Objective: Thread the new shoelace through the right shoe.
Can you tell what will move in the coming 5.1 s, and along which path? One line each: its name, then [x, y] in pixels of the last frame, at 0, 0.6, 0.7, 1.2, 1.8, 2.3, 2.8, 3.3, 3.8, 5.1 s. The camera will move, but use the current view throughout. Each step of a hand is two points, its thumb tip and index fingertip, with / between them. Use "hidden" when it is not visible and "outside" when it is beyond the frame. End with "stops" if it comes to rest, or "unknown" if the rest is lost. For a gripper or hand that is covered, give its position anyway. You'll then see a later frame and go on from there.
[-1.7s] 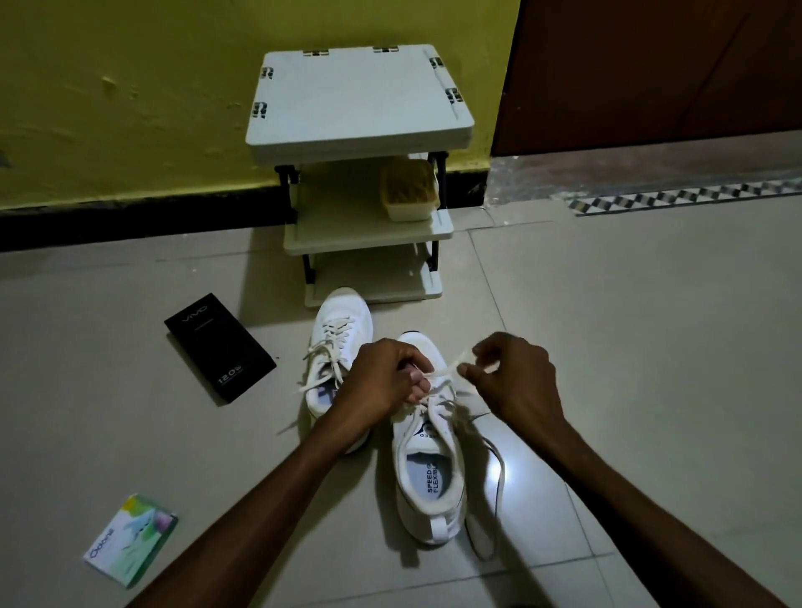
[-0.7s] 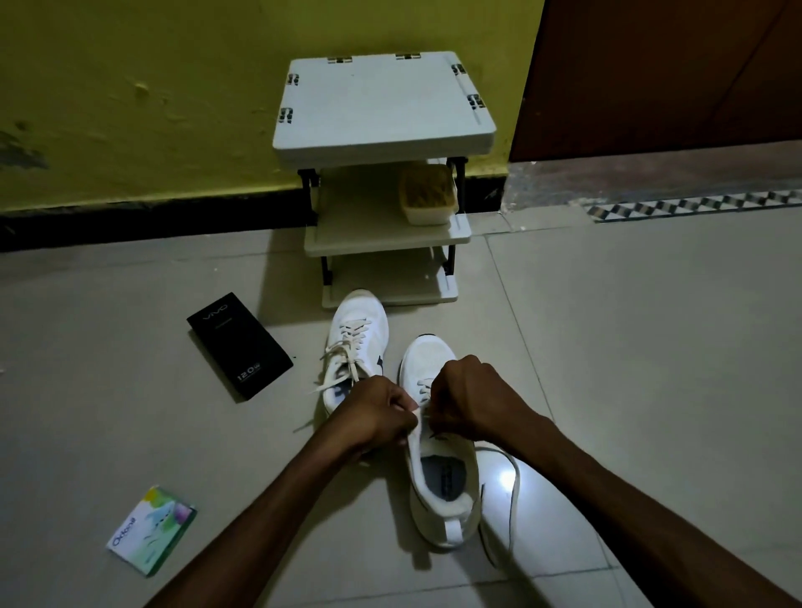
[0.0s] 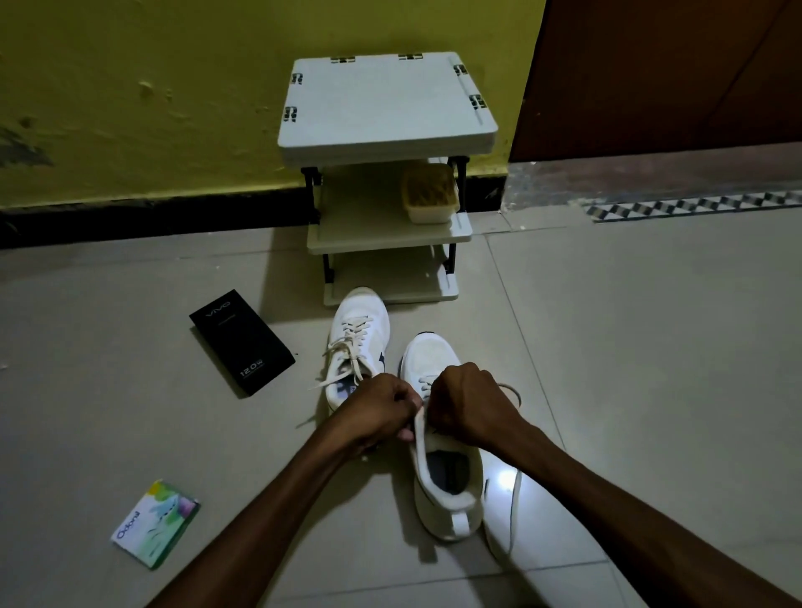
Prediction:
white shoelace: [504, 391] [437, 392] [437, 393] [434, 399] [435, 394] [439, 386] [436, 372] [454, 406] [460, 407] [461, 412]
left hand: [412, 405]/[422, 414] [419, 410]/[426, 416] [419, 409]/[427, 414] [416, 404]/[424, 414] [419, 350]/[430, 352] [424, 329]/[432, 332] [435, 288]/[453, 293] [451, 399]/[458, 394] [458, 410]/[455, 377] [464, 407]/[453, 392]
right hand: [436, 406]/[453, 410] [443, 411]/[454, 418] [444, 419]/[454, 424] [422, 426]/[440, 421] [434, 426]/[450, 406] [435, 429]/[458, 409] [445, 438]/[457, 408] [461, 416]/[464, 417] stops

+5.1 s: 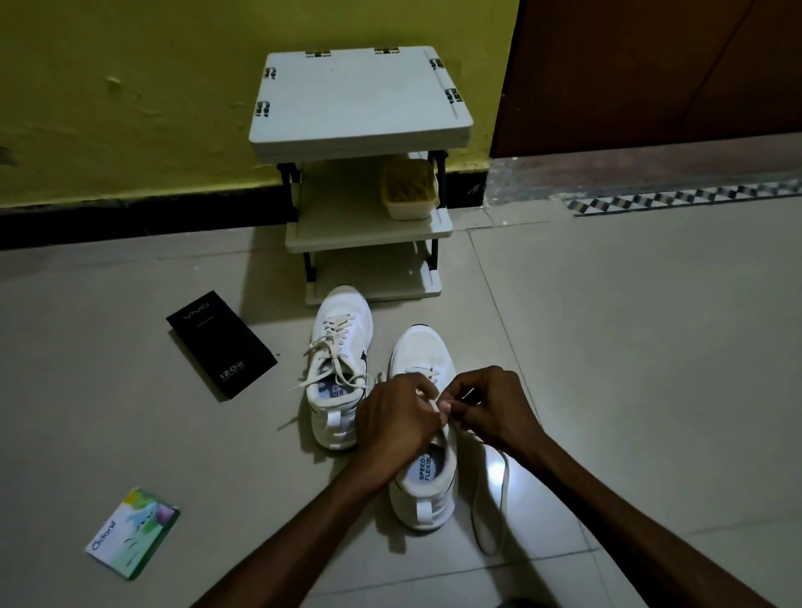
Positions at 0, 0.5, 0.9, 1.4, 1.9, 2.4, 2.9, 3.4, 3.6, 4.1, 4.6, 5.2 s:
white right sneaker: [422, 429] [423, 430] [424, 430] [422, 429] [423, 428] [424, 427] [426, 427] [430, 425] [432, 425] [437, 425] stops
white shoelace: [442, 407] [451, 410] [444, 403] [449, 402] [446, 406] [432, 397] [440, 390] [447, 365] [457, 387] [453, 406] stops
left hand: [445, 402]/[434, 387] [446, 417]/[440, 403] [452, 417]/[441, 402] [453, 414]/[442, 403] [437, 382]/[445, 370] [419, 413]/[423, 324] [422, 442]/[425, 369] [426, 440]/[425, 372] [432, 437]/[427, 375] [436, 401]/[419, 385] [437, 393]/[425, 376] [438, 398]/[430, 370]
right hand: [444, 409]/[445, 412] [470, 366]/[467, 366] [448, 414]/[440, 406] [454, 378]/[448, 380] [465, 376]/[463, 384] [436, 392]/[451, 422] [442, 368]/[457, 401] [469, 250]/[486, 270] [485, 296]/[499, 316] [484, 464]/[485, 467] [437, 414]/[452, 401] [462, 388]/[459, 400]

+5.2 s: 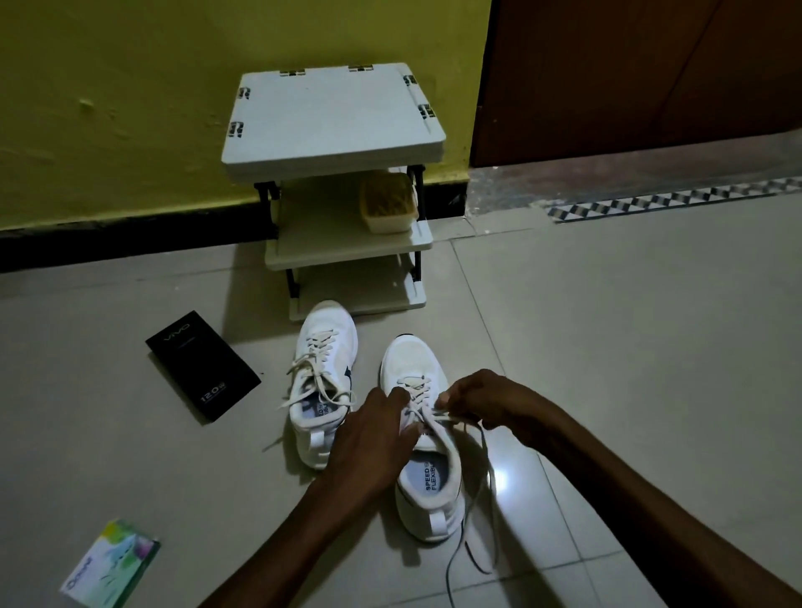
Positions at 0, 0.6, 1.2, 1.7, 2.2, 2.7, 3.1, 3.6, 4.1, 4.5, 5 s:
white shoelace: [436, 415] [429, 385] [429, 394] [430, 399] [414, 407] [409, 402] [409, 394] [410, 394] [408, 398] [410, 409] [391, 389]
left hand: [422, 413]/[414, 385] [433, 322]/[436, 328] [426, 348]/[427, 348] [408, 378]/[413, 352] [411, 430]/[404, 423] [397, 429]/[402, 424] [400, 437]/[400, 424] [398, 438]/[402, 418] [396, 439]/[400, 418] [403, 417]/[407, 422] [334, 276]/[342, 275]
right hand: [446, 401]/[444, 414] [476, 345]/[476, 351] [451, 360]/[451, 376] [426, 378]/[432, 350] [431, 422]/[432, 425] [412, 422]/[418, 425] [407, 438]/[412, 433] [412, 433]/[411, 429] [412, 452]/[417, 445] [411, 425]/[423, 428] [404, 437]/[420, 464]

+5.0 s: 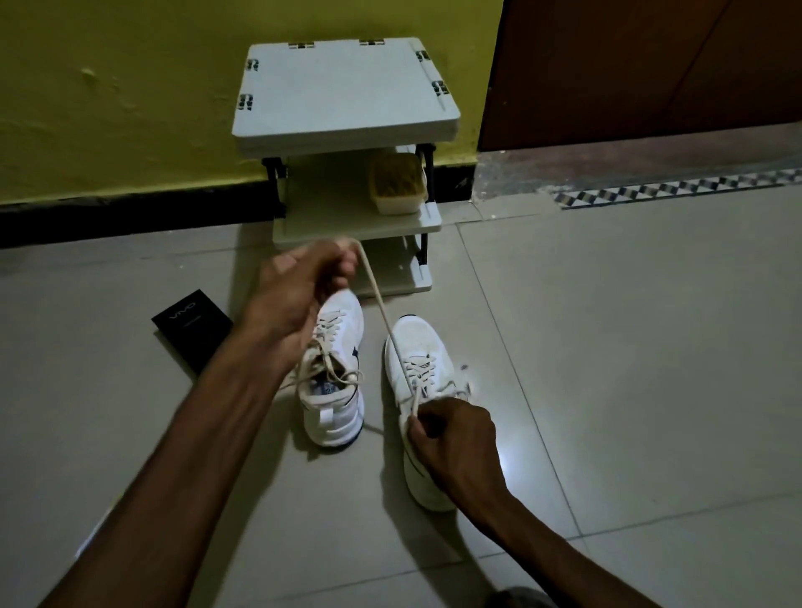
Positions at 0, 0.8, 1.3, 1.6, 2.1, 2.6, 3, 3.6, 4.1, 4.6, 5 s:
white shoelace: [403, 366] [419, 375] [423, 372] [430, 388] [429, 393] [435, 387] [436, 400] [439, 398] [438, 396] [444, 403] [471, 378]
left hand: [348, 253]/[356, 251] [415, 316]/[405, 351] [382, 346]/[393, 366] [393, 342]/[414, 329] [424, 394]/[434, 386] [438, 403]/[442, 381] [441, 406]/[441, 400] [442, 411]/[438, 390] [437, 408]/[422, 347] [443, 402]/[446, 398] [443, 403]/[445, 397]
right hand: [412, 415]/[428, 441] [413, 414]/[422, 437] [457, 405]/[460, 370] [461, 397]/[461, 398] [437, 413]/[449, 400] [449, 408]/[452, 413] [454, 409]/[454, 414] [442, 412]/[437, 398] [451, 406]/[449, 402] [447, 412]/[453, 408] [539, 270]/[541, 270]

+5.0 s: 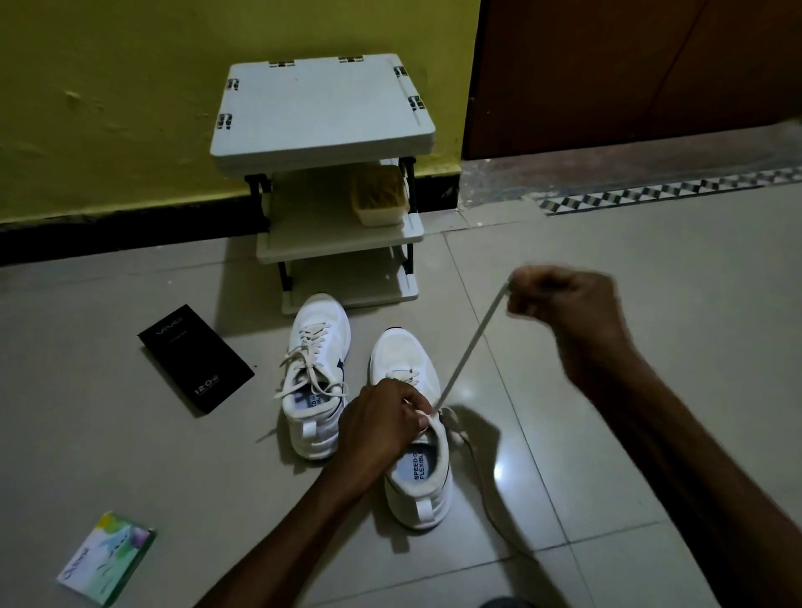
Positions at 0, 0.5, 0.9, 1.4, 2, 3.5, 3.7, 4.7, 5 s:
white shoelace: [449, 389] [420, 413] [436, 403] [436, 417] [411, 407] [412, 403] [406, 405] [402, 387] [401, 389]
left hand: [426, 413]/[428, 407] [406, 418]/[420, 381] [405, 450]/[424, 395] [409, 419]/[409, 380] [398, 412]/[405, 401] [403, 399]/[394, 369] [408, 399]/[397, 359] [387, 428]/[390, 428] [384, 429]/[388, 427]
right hand: [513, 280]/[513, 280] [425, 423]/[450, 429] [460, 386]/[456, 393] [475, 416]/[467, 421] [429, 411]/[438, 410] [427, 387]/[427, 389] [412, 405]/[408, 401] [419, 453]/[421, 437] [413, 460]/[417, 437]

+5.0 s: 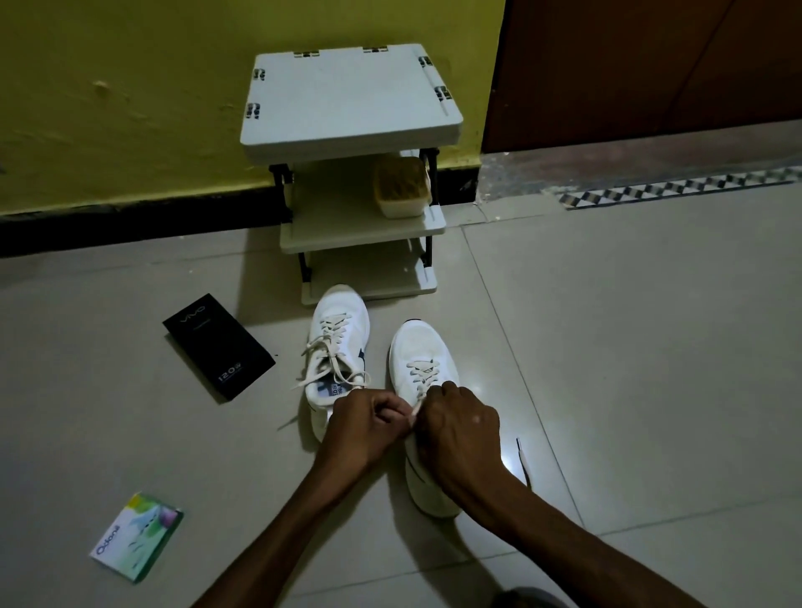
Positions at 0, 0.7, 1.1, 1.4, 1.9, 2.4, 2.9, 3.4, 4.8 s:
white right sneaker: [425, 419] [424, 421] [422, 420] [421, 416] [422, 410] [428, 413] [432, 412] [432, 394] [432, 394]
white shoelace: [424, 380] [422, 387] [422, 386] [419, 390] [392, 374] [425, 394] [421, 385] [425, 391] [425, 330]
left hand: [407, 418]/[411, 416] [406, 412]/[411, 416] [410, 409]/[413, 415] [404, 406]/[409, 415] [304, 250]/[310, 245] [419, 395]/[404, 416] [384, 358]/[393, 373] [393, 364]/[402, 372] [424, 157]/[433, 146]
right hand: [435, 450]/[439, 427] [429, 435]/[431, 424] [425, 435]/[427, 426] [419, 420]/[426, 414] [427, 437]/[430, 409] [417, 436]/[449, 382] [416, 434]/[455, 383] [464, 410]/[469, 426] [465, 152]/[445, 155]

